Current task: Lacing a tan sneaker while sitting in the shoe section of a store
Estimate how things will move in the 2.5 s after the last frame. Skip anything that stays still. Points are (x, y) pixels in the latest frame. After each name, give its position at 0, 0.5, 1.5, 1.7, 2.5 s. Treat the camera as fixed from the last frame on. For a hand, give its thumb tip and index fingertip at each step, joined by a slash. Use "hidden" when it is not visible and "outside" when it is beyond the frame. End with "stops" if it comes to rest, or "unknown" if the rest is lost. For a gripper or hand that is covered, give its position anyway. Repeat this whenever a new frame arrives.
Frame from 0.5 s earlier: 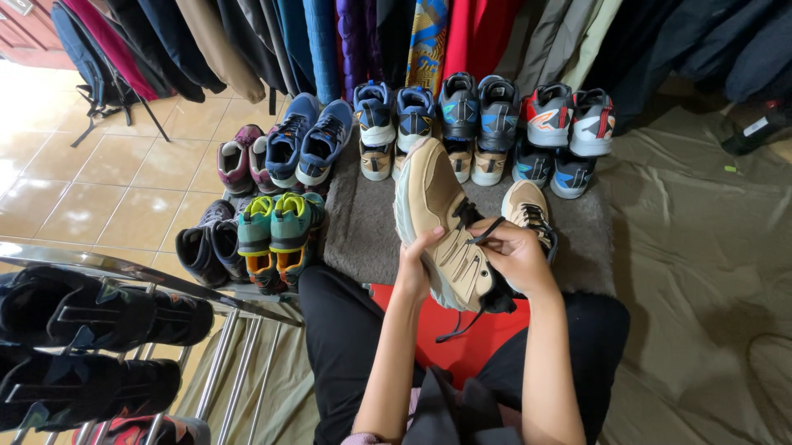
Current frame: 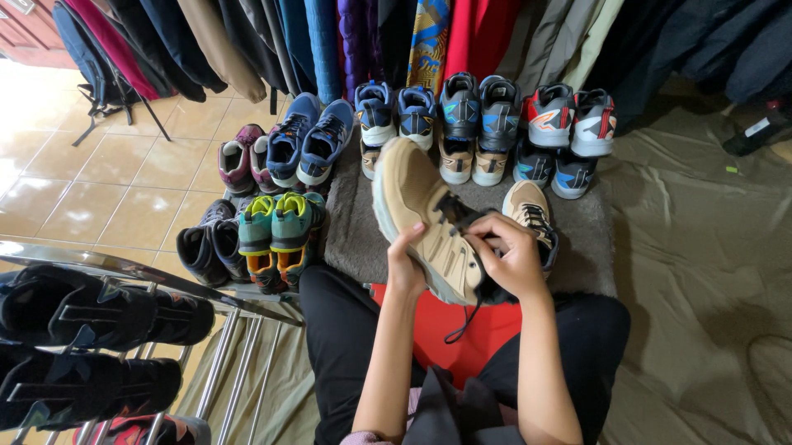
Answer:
tan sneaker: (432, 224) (406, 221) (389, 223) (387, 223) (397, 222)
black shoelace: (468, 230) (468, 227) (448, 229) (446, 210) (443, 246)
left hand: (420, 218)/(426, 208) (390, 218)/(397, 208) (363, 219)/(369, 206) (361, 218)/(367, 205) (382, 228)/(381, 208)
right hand: (465, 236)/(466, 232) (500, 229)/(502, 227) (510, 228)/(508, 235) (496, 229)/(497, 235) (482, 224)/(474, 233)

